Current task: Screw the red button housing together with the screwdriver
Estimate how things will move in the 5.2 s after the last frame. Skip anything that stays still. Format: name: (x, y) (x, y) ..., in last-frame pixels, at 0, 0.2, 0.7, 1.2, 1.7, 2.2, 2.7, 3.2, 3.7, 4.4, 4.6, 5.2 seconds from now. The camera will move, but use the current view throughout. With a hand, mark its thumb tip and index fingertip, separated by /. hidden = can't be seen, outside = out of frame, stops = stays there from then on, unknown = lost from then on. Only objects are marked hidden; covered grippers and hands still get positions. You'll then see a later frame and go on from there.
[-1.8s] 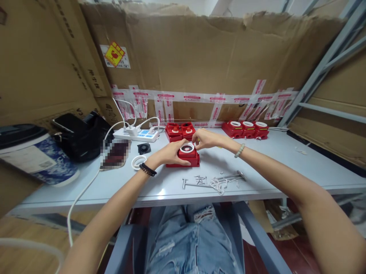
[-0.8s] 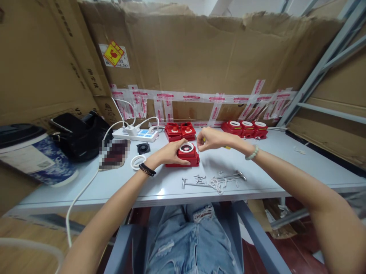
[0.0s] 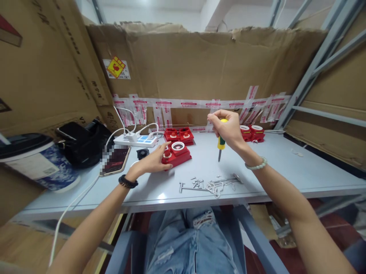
red button housing cover with white ring: (175, 151) (175, 151) (185, 150) (186, 156) stops
red button housing base: (179, 161) (179, 161) (187, 164) (190, 167) stops
green and yellow screwdriver: (221, 140) (216, 140) (211, 146) (202, 139) (203, 140) (202, 140) (195, 141) (197, 139) (199, 137) (199, 138) (201, 137) (195, 137)
left hand: (173, 164)/(172, 142) (179, 164)/(172, 144) (184, 161)/(186, 137) (191, 164)/(188, 145) stops
right hand: (209, 114)/(211, 121) (209, 117)/(210, 122) (204, 127)/(207, 133) (204, 111)/(207, 126) (205, 113)/(209, 127) (202, 113)/(206, 128) (189, 121)/(194, 133) (191, 118)/(194, 130) (193, 127)/(195, 125) (197, 138)/(198, 132) (195, 132)/(200, 127) (195, 132)/(188, 129)

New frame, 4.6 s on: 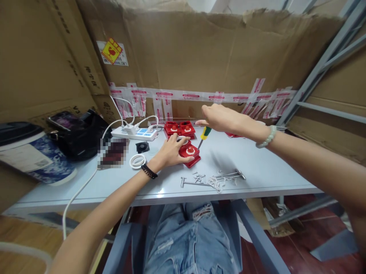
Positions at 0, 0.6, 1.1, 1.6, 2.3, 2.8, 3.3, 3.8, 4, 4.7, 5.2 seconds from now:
green and yellow screwdriver: (205, 132) (200, 131) (200, 131) (204, 132) (201, 130) (202, 130) (203, 119) (216, 150) (216, 150) (214, 144) (207, 134)
left hand: (193, 159)/(189, 140) (193, 159)/(189, 140) (193, 158)/(190, 139) (193, 158)/(189, 139) (193, 158)/(189, 140) (192, 158)/(189, 139) (193, 158)/(189, 139) (193, 158)/(190, 139) (193, 158)/(190, 139) (182, 157)/(181, 141) (188, 158)/(188, 143)
right hand: (199, 126)/(206, 121) (199, 126)/(193, 123) (197, 127)/(196, 122) (200, 122)/(195, 114) (196, 125)/(197, 118) (200, 123)/(198, 114) (196, 108)/(197, 103) (196, 149)/(205, 151) (199, 149)/(203, 150) (193, 138)/(204, 142) (207, 107)/(210, 120)

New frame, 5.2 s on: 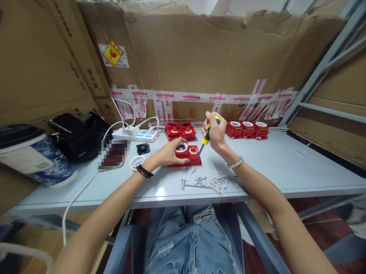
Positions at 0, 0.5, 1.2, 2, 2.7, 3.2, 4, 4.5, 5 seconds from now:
right hand: (208, 108)/(211, 121) (208, 111)/(210, 123) (214, 113)/(214, 122) (196, 129)/(207, 127) (197, 132)/(197, 126) (201, 127)/(197, 122) (202, 133)/(197, 123) (204, 134)/(198, 118) (204, 134)/(195, 118)

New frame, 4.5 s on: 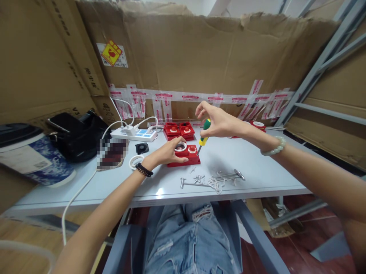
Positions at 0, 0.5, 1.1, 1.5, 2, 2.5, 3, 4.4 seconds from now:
red button housing cover with white ring: (185, 150) (185, 150) (185, 149) (185, 149) (185, 150) (186, 149) (185, 149) (186, 136)
red button housing base: (187, 162) (187, 162) (187, 162) (187, 162) (185, 162) (186, 162) (174, 163) (184, 157)
green and yellow screwdriver: (204, 136) (202, 134) (227, 147) (221, 158) (199, 168) (223, 177) hidden (221, 151)
left hand: (187, 160)/(187, 145) (187, 159)/(187, 145) (187, 159)/(187, 145) (187, 160)/(187, 145) (187, 159)/(186, 144) (187, 159)/(186, 144) (184, 158)/(186, 144) (182, 144)/(178, 123)
right hand: (203, 133)/(197, 117) (203, 133)/(194, 117) (192, 136)/(202, 141) (196, 154)/(201, 158) (199, 172)/(197, 171) (200, 173)/(200, 175) (180, 176)/(182, 174) (195, 148)/(193, 133)

